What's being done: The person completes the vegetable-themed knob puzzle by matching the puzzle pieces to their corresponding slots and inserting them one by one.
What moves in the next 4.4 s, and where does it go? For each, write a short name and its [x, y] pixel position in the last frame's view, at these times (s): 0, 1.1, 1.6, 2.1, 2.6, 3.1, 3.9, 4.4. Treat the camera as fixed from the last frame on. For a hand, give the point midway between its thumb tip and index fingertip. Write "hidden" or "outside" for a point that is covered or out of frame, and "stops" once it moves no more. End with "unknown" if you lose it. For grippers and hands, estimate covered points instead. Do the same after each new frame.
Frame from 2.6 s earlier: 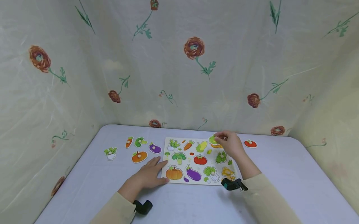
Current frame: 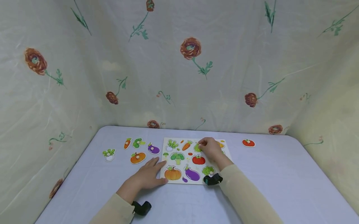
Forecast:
right hand: [204, 143] [234, 135] [250, 136] [252, 139] [251, 139] [250, 140] stops

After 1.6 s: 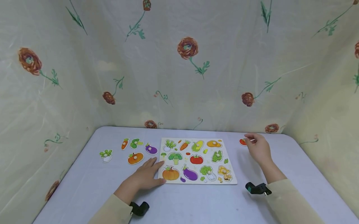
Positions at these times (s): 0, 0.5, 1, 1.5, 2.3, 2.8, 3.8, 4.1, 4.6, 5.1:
red tomato puzzle piece: [245, 142] [245, 142] [245, 142] [245, 142] [243, 143] [243, 142] [234, 146] [229, 147] [215, 151] [204, 152]
right hand: [247, 136] [249, 138] [248, 138] [247, 139] [246, 139] [245, 139] [237, 143] [232, 143] [219, 147] [208, 148]

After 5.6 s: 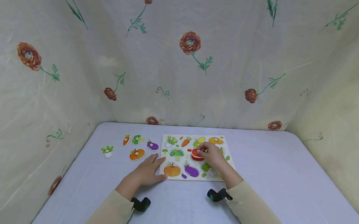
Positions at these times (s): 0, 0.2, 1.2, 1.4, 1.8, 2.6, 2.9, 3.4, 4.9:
right hand: [203, 148] [202, 149] [201, 151] [202, 152] [202, 152] [206, 149] [210, 147] [225, 147] [236, 165]

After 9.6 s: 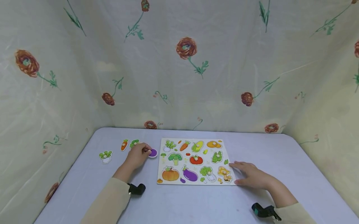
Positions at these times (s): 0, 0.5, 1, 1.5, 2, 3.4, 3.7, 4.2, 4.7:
purple eggplant puzzle piece: [151, 152] [155, 155] [167, 161] [178, 167] [185, 172] [190, 175] stops
left hand: [160, 148] [164, 151] [175, 157] [185, 162] [191, 166] [197, 171] [197, 169] [185, 160] [165, 154]

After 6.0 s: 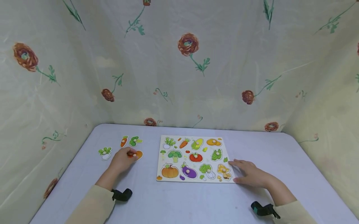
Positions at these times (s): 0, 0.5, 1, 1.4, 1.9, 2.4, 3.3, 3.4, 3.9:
orange pumpkin puzzle piece: [135, 156] [135, 156] [137, 157] [139, 158] [145, 158] [154, 163] [167, 170] [168, 171] [170, 172]
left hand: [147, 153] [147, 153] [148, 154] [150, 154] [155, 155] [165, 159] [175, 166] [176, 166] [179, 167]

